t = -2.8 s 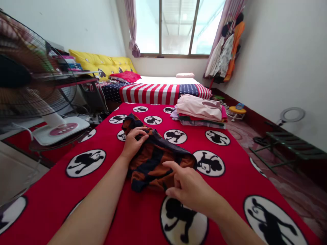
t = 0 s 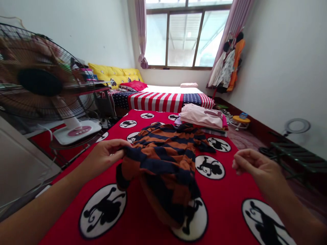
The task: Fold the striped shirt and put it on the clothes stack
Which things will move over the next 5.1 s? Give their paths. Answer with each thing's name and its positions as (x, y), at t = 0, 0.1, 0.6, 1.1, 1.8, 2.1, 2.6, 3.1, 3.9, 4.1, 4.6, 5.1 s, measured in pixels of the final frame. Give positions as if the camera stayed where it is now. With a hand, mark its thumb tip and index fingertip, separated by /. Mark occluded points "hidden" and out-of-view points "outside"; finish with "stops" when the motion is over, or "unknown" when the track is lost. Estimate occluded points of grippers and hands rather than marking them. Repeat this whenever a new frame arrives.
orange and navy striped shirt: (166, 160) (164, 165) (162, 163) (168, 170) (172, 155) (177, 157) (176, 158) (175, 157) (176, 154) (177, 152) (175, 150) (175, 151)
left hand: (130, 154)/(134, 152) (127, 164)/(133, 164) (119, 166)/(126, 167) (122, 177)/(133, 183) (186, 182)/(189, 164) (187, 183)/(191, 166) (165, 143)/(168, 145) (144, 129)/(141, 129) (158, 121)/(157, 121) (158, 120)/(159, 121) (159, 119)/(159, 119) (161, 118)/(161, 118)
right hand: (231, 158)/(234, 161) (221, 174)/(222, 174) (190, 206)/(174, 203) (231, 204)/(228, 200) (217, 144)/(215, 143) (208, 143)/(205, 138) (178, 158)/(178, 149) (178, 158)/(177, 149) (178, 158)/(177, 149) (179, 159)/(178, 149) (183, 150)/(182, 144) (189, 127)/(190, 128)

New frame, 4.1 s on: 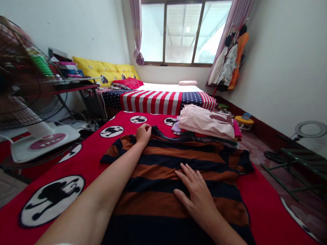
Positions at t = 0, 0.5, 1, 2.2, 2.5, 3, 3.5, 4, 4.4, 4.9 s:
orange and navy striped shirt: (174, 174) (171, 172) (171, 171) (171, 177) (171, 191) (173, 227) (172, 228) (171, 242) (171, 213) (171, 217)
left hand: (150, 126)/(151, 127) (151, 126)/(151, 126) (153, 125)/(153, 125) (173, 147)/(173, 138) (163, 167)/(168, 152) outside outside outside outside outside
right hand: (176, 189)/(175, 171) (182, 176)/(180, 164) (190, 137)/(191, 138) (178, 146)/(180, 138) (194, 167)/(190, 159) outside outside outside outside outside

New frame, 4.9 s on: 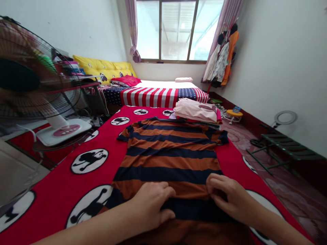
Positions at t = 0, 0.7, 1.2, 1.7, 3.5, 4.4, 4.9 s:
left hand: (172, 218)/(174, 202) (167, 228)/(168, 224) outside (141, 141)/(135, 138) (180, 151)/(180, 141) stops
right hand: (219, 194)/(217, 197) (212, 215)/(211, 217) (223, 222)/(220, 225) (220, 228)/(218, 231) unknown

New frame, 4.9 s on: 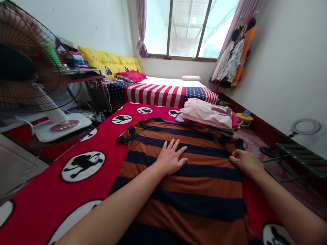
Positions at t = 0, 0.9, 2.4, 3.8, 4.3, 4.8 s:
orange and navy striped shirt: (181, 170) (183, 169) (188, 174) (177, 166) (177, 167) (178, 169)
left hand: (188, 160)/(187, 147) (187, 159)/(186, 147) (153, 232)/(160, 207) (123, 131)/(121, 134) (114, 115)/(112, 111) unknown
right hand: (233, 156)/(234, 158) (190, 155)/(190, 144) (189, 158)/(188, 149) unknown

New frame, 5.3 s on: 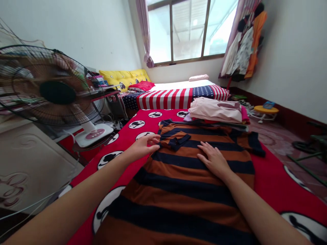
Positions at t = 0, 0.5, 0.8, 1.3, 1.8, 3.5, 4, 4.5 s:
orange and navy striped shirt: (194, 167) (192, 170) (190, 171) (194, 173) (199, 171) (206, 187) (210, 179) (211, 179)
left hand: (162, 147)/(161, 138) (124, 217)/(127, 211) (114, 220)/(129, 200) outside/(145, 219) outside/(189, 234) outside outside outside
right hand: (198, 154)/(197, 147) (195, 152)/(195, 148) (173, 148)/(176, 141) (170, 140)/(174, 137) (184, 120)/(184, 120) outside (186, 212)/(181, 217) (205, 205)/(201, 210)

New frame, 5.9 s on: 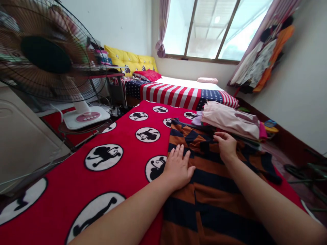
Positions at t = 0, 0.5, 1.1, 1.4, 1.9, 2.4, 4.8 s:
orange and navy striped shirt: (209, 176) (209, 175) (210, 172) (209, 175) (213, 199) (215, 213) (191, 168)
right hand: (212, 134)/(212, 133) (187, 144)/(184, 142) (214, 135)/(212, 131) (193, 144)/(190, 138) (251, 189)/(247, 179) outside (175, 131)/(178, 129)

